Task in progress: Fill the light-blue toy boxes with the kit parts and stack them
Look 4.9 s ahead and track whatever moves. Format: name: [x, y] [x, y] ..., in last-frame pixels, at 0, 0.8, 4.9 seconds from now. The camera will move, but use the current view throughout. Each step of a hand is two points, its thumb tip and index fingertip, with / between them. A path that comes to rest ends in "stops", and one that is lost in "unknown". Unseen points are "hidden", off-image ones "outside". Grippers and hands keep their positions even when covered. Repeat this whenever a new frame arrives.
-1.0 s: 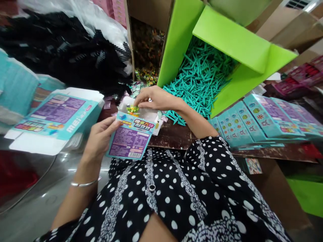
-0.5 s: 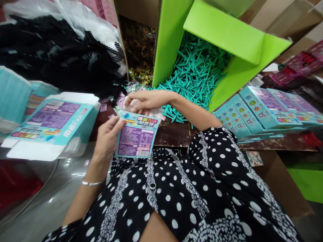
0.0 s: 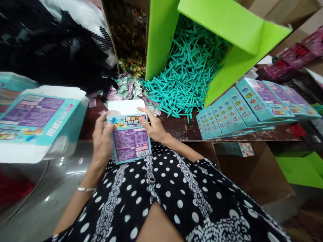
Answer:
light-blue toy box: [130, 138] [127, 144] [299, 93]
left hand: [114, 121]/[111, 112] [110, 126]/[106, 126] unknown
right hand: [138, 120]/[136, 113] [117, 126]/[124, 122] unknown

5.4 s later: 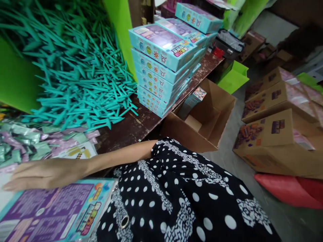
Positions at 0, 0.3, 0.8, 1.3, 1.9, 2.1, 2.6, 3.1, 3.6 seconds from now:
light-blue toy box: hidden [51, 219] [52, 227] [68, 220] [17, 236] outside outside outside outside
white card with pickaxe picture: [78, 153] [78, 153] [78, 153] [78, 153] [78, 153] [78, 153] [71, 165] stops

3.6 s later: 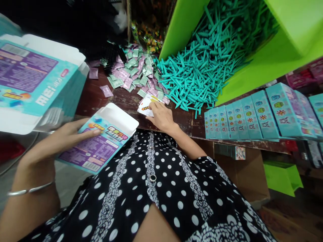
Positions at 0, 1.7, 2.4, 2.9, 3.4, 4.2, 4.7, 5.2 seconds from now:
light-blue toy box: [98, 143] [97, 142] [104, 129] [101, 129] [103, 128] [111, 122] [108, 118] [111, 114]
black plastic grid piece: hidden hidden hidden hidden hidden hidden [113, 7] [115, 83]
left hand: [103, 130]/[103, 127] [98, 130]/[102, 126] [103, 116]/[103, 115] [99, 117]/[99, 116] [97, 118]/[98, 113] [108, 107]/[109, 107] [102, 103]/[104, 106] [103, 100]/[105, 102]
right hand: [148, 117]/[149, 110] [114, 73]/[115, 77] [131, 62]/[122, 62] [160, 91]/[159, 84] [174, 98]/[174, 99] [104, 45]/[104, 49] [106, 22]/[108, 15] [106, 68]/[112, 78]

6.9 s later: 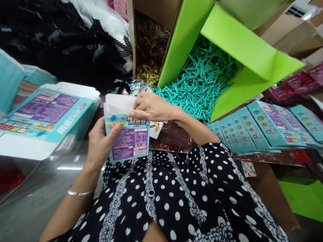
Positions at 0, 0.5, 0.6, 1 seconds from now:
light-blue toy box: [128, 134] [136, 148] [137, 151] [139, 154]
left hand: [123, 124]/[118, 118] [121, 132]/[115, 123] [120, 129]/[122, 129] unknown
right hand: [124, 115]/[141, 116] [145, 126]/[142, 120] [145, 127]/[144, 126] [142, 128]/[149, 125]

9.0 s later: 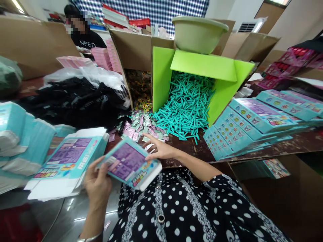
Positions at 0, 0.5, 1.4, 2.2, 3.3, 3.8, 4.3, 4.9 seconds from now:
light-blue toy box: [130, 165] [139, 161] [116, 187] [117, 186] [115, 190] stops
white card with pickaxe picture: [154, 144] [154, 144] [154, 144] [154, 144] [154, 144] [154, 144] [154, 144] [151, 150]
right hand: [143, 162]/[138, 138] [158, 140]/[159, 144] [180, 135]/[180, 134] [153, 159]/[153, 148] [156, 155]/[155, 150] [156, 151]/[154, 150] [152, 187]/[156, 180] [153, 154]/[152, 155]

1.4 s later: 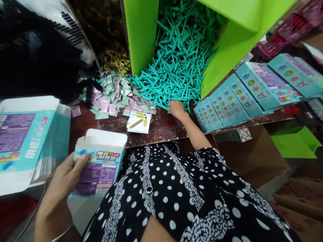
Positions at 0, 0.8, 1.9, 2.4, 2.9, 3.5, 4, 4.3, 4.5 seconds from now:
white card with pickaxe picture: [139, 122] [139, 122] [139, 122] [139, 122] [139, 122] [136, 127] [141, 92] [137, 95] [136, 94]
left hand: [89, 155]/[85, 162] [91, 153]/[89, 160] [91, 155]/[89, 161] [92, 155]/[92, 159] unknown
right hand: [169, 108]/[170, 107] [139, 135]/[138, 125] [142, 132]/[140, 127] [142, 128]/[140, 127] [138, 182]/[142, 168] [138, 131]/[137, 131] [147, 94]/[140, 87] [141, 101]/[140, 104] [141, 101]/[141, 103]

